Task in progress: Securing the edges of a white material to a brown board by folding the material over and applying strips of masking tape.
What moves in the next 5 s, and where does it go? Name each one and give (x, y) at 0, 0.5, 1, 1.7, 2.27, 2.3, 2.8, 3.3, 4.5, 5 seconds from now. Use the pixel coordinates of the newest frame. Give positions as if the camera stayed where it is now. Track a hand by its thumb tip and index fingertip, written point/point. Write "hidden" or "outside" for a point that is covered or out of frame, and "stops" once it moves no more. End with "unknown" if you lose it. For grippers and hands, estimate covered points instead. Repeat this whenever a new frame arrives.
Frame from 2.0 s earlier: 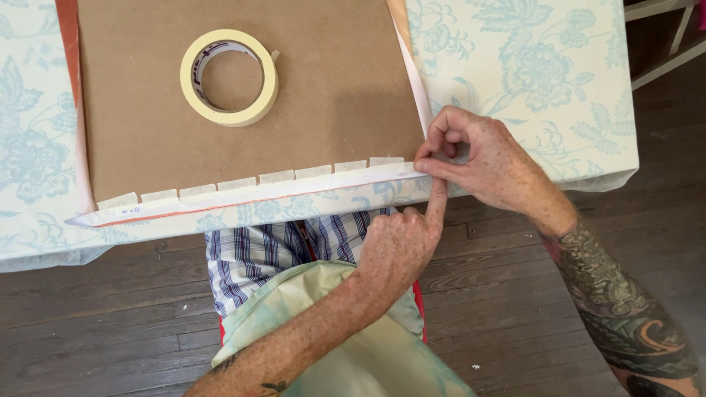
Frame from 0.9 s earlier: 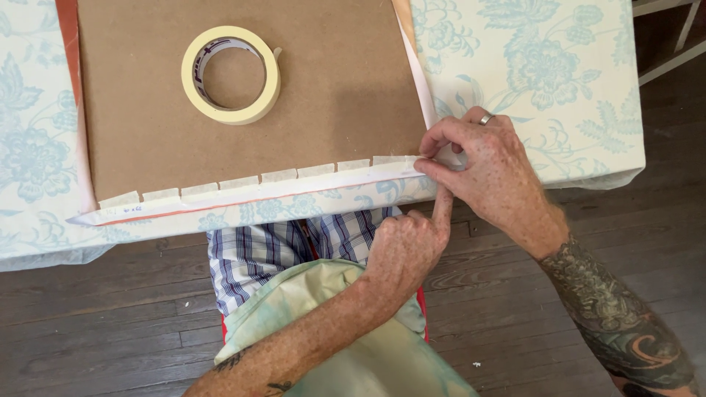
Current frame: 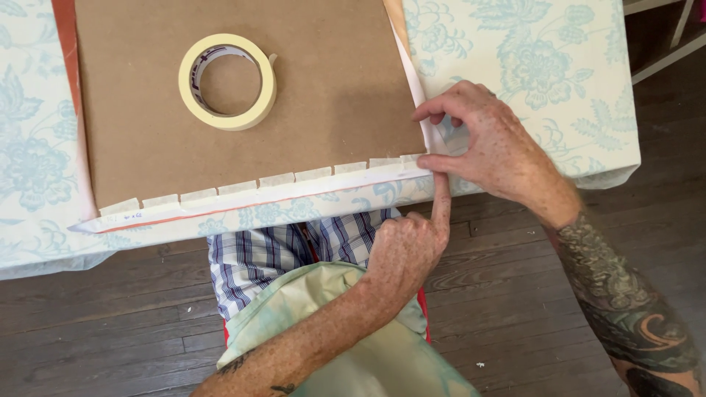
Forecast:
left hand: (414, 225)/(438, 173) (414, 225)/(438, 173) (414, 227)/(438, 177) (439, 227)/(443, 180) (410, 162)/(409, 155) (410, 161)/(409, 155) (408, 162)/(409, 155) (408, 162)/(410, 156) (409, 157)/(408, 153) (399, 165)/(391, 160)
right hand: (423, 165)/(417, 121) (423, 156)/(418, 115) (425, 167)/(427, 149) (427, 169)/(425, 160) (427, 169)/(423, 157) (427, 170)/(423, 158) (427, 167)/(425, 162) (424, 167)/(424, 161) (423, 160)/(432, 159) (419, 165)/(434, 161)

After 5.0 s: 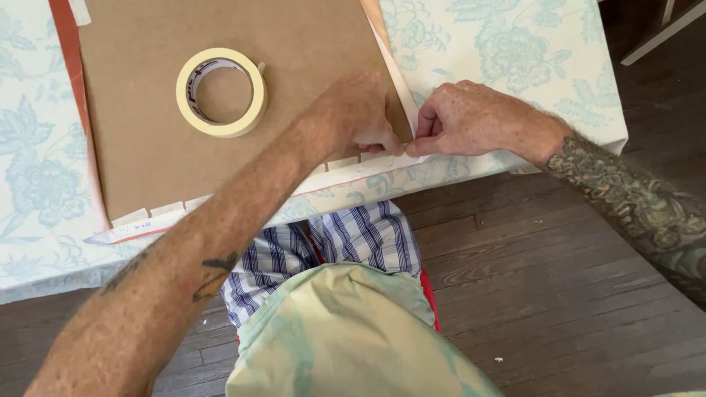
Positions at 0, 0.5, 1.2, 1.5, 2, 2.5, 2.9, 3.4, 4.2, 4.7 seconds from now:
left hand: (390, 156)/(381, 151) (389, 123)/(382, 118) (400, 199)/(388, 154) (414, 193)/(395, 144) (423, 204)/(404, 150) (426, 202)/(409, 148) (429, 197)/(415, 143) (421, 186)/(416, 140) (420, 194)/(410, 145) (420, 197)/(411, 152)
right hand: (409, 155)/(425, 149) (411, 159)/(424, 149) (407, 158)/(420, 149) (406, 156)/(415, 148) (428, 126)/(436, 113) (418, 127)/(425, 114) (432, 131)/(433, 129) (428, 131)/(436, 126) (422, 130)/(430, 127) (421, 150)/(441, 126)

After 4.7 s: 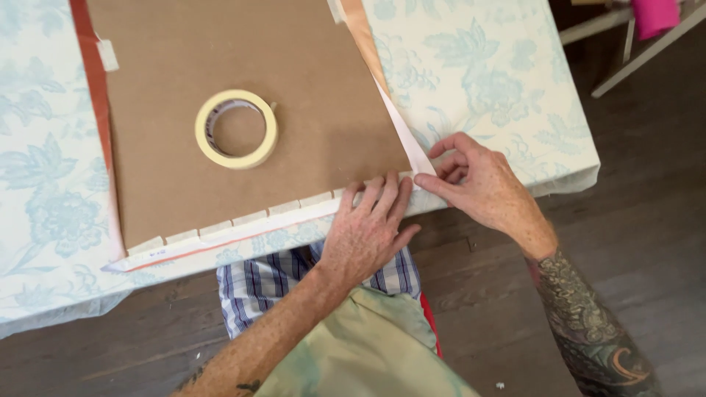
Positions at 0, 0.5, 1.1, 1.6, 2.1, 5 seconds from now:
roll of masking tape: (236, 129) (236, 129) (236, 129) (236, 129) (236, 129) outside
brown board wrapped in white and orange material: (245, 115) (245, 115) (280, 51) (293, 67) (244, 70) (243, 69)
left hand: (417, 222)/(407, 181) (323, 302)/(339, 268) unknown
right hand: (417, 180)/(432, 158) outside outside outside outside (330, 267)/(321, 259)

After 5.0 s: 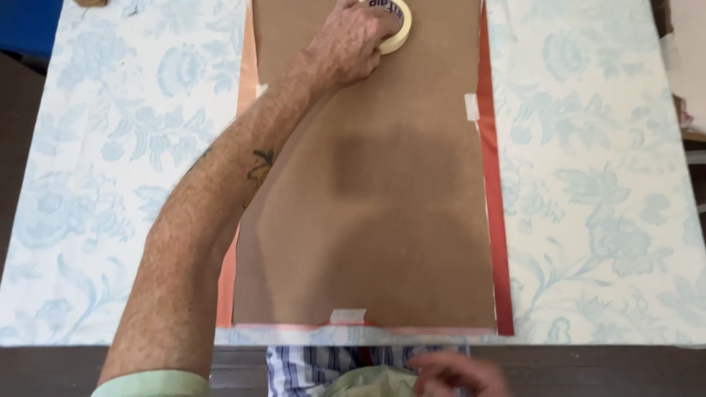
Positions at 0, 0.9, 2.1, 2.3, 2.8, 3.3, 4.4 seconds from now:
roll of masking tape: (384, 24) (373, 256) (342, 268) (331, 251) (348, 250) (358, 268) (299, 195)
short strip of masking tape: hidden hidden hidden (380, 300) (388, 284) (396, 293) (573, 358)
left hand: (371, 49)/(380, 42) (349, 341)/(363, 339) (358, 360)/(362, 297) (351, 322)/(375, 281) (361, 294)/(374, 279) (380, 295)/(371, 294) (343, 223)/(344, 197)
right hand: (420, 376)/(411, 362) (422, 355)/(424, 265) (396, 300)/(390, 284) (404, 296)/(404, 282) (414, 287)/(417, 270) (385, 298)/(393, 282) (531, 360)/(578, 341)

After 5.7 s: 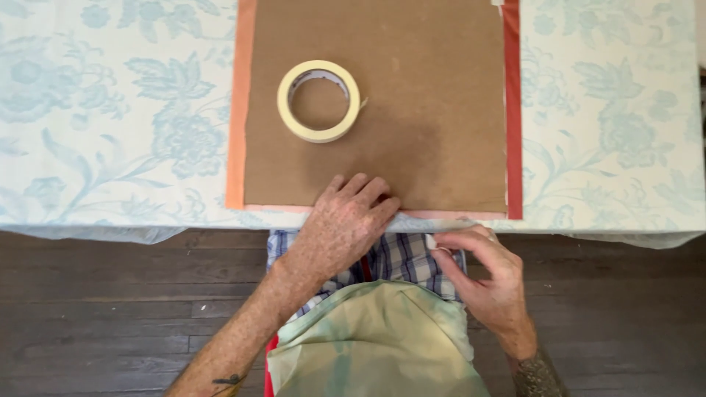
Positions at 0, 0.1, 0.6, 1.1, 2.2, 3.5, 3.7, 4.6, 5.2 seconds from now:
short strip of masking tape: (431, 241) (453, 247) (418, 240) hidden (604, 180) (489, 162) (486, 156) (417, 200) (393, 203)
left hand: (389, 205)/(385, 211) (377, 206)/(384, 212) (393, 208)/(397, 201) (402, 219)/(411, 211) (445, 260)/(456, 243) (438, 246)/(449, 220) (431, 254)/(443, 231) (429, 249)/(442, 215) (431, 247)/(448, 216)
right hand: (433, 251)/(435, 240) (460, 258)/(491, 215) (422, 238)/(424, 234) (509, 211)/(569, 178) (543, 210)/(614, 169) (451, 213)/(499, 160) (452, 209)/(495, 154) (412, 210)/(419, 178) (397, 206)/(388, 173)

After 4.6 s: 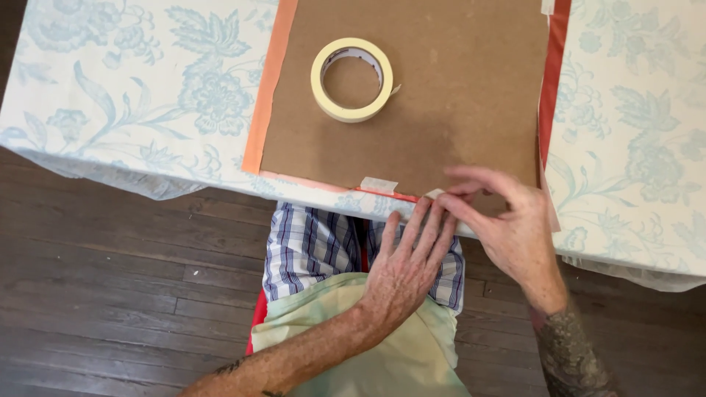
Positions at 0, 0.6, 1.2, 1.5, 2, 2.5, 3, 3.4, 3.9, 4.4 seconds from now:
short strip of masking tape: (436, 194) (410, 194) stops
left hand: (436, 248)/(456, 215) (438, 247)/(462, 217) (449, 285)/(472, 224) (454, 291)/(473, 227) (454, 295)/(473, 227) (453, 295)/(472, 227) (454, 296)/(476, 228) (454, 296)/(474, 229) (460, 293)/(468, 226) (463, 289)/(469, 222)
right hand: (429, 203)/(442, 172) (414, 198)/(410, 164) (404, 196)/(413, 171) (405, 196)/(412, 172) (409, 197)/(414, 173) (409, 196)/(413, 172) (406, 198)/(409, 170) (397, 200)/(406, 167) (405, 201)/(405, 172) (410, 202)/(409, 174)

